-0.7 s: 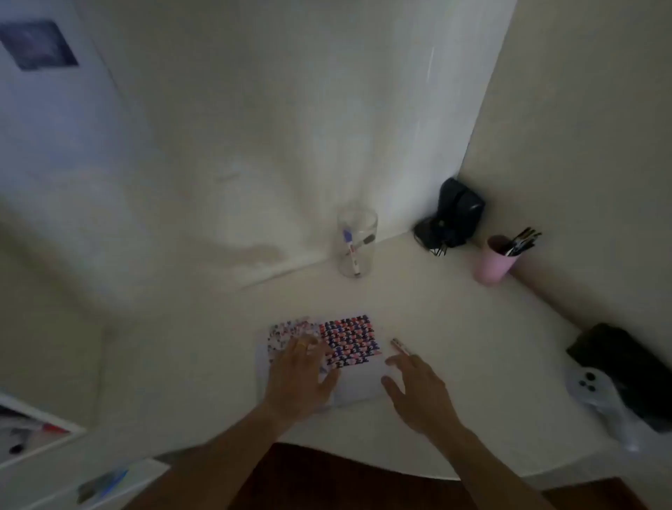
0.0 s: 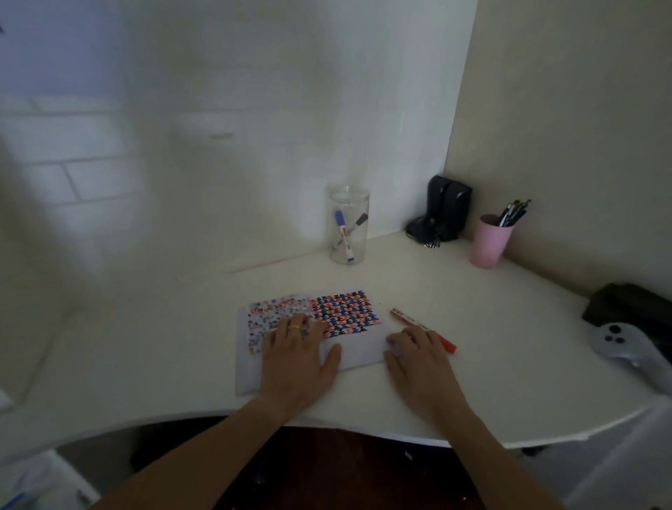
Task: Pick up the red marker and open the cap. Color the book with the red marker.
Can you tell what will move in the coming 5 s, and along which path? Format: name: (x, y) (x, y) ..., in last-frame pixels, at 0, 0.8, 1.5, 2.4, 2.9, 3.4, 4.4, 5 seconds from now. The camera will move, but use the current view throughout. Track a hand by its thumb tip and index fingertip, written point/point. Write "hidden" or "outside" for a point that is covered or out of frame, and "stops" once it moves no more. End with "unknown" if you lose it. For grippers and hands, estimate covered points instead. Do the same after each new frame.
red marker: (422, 329) (412, 321) (392, 244) (381, 282) (422, 265) (403, 289) (413, 311) (415, 311)
red marker cap: (447, 345) (411, 305) (383, 274) (345, 294) (335, 279) (340, 306) stops
left hand: (336, 346)/(321, 328) (337, 347)/(323, 331) (346, 341)/(348, 301) (354, 297)/(352, 291) (334, 283)/(334, 295) (347, 310)/(352, 303) stops
right hand: (390, 350)/(390, 345) (414, 345)/(417, 325) (387, 261)/(380, 246) (359, 282)/(355, 289) (402, 260)/(394, 266) (373, 294)/(373, 294) (373, 319)/(376, 318) (378, 320)/(377, 319)

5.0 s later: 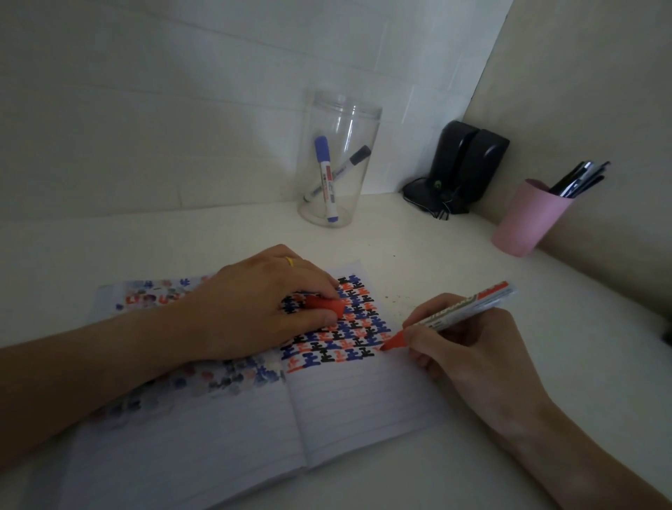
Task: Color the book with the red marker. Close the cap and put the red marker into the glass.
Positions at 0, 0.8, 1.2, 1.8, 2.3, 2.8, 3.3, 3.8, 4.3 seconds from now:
red marker: (448, 317) (449, 316) (469, 275) (431, 281) (405, 293) (396, 301) (375, 301) (396, 309) (402, 50)
red marker cap: (326, 306) (325, 307) (326, 307) (328, 307) (324, 302) (329, 307) (309, 296) (389, 256) (439, 32)
left hand: (341, 312)/(348, 296) (341, 312)/(348, 297) (341, 314)/(348, 296) (346, 310)/(347, 300) (344, 303)/(341, 295) (345, 312)/(342, 299) (334, 304)/(330, 280) (314, 303)/(305, 282) (280, 255)/(269, 239)
right hand: (403, 336)/(405, 335) (405, 338)/(407, 338) (428, 275)/(421, 277) (424, 277)/(403, 272) (395, 295)/(394, 295) (398, 299)/(380, 295) (377, 311)/(362, 293) (397, 297)/(405, 244) (416, 34)/(458, 8)

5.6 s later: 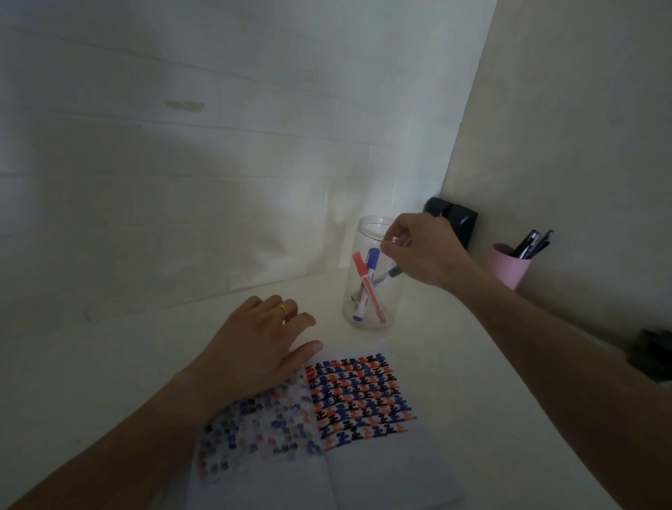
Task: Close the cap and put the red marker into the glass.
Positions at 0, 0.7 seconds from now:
left hand: (318, 339)/(307, 324) (341, 380)/(344, 363)
right hand: (387, 243)/(388, 240) (424, 378)/(425, 366)

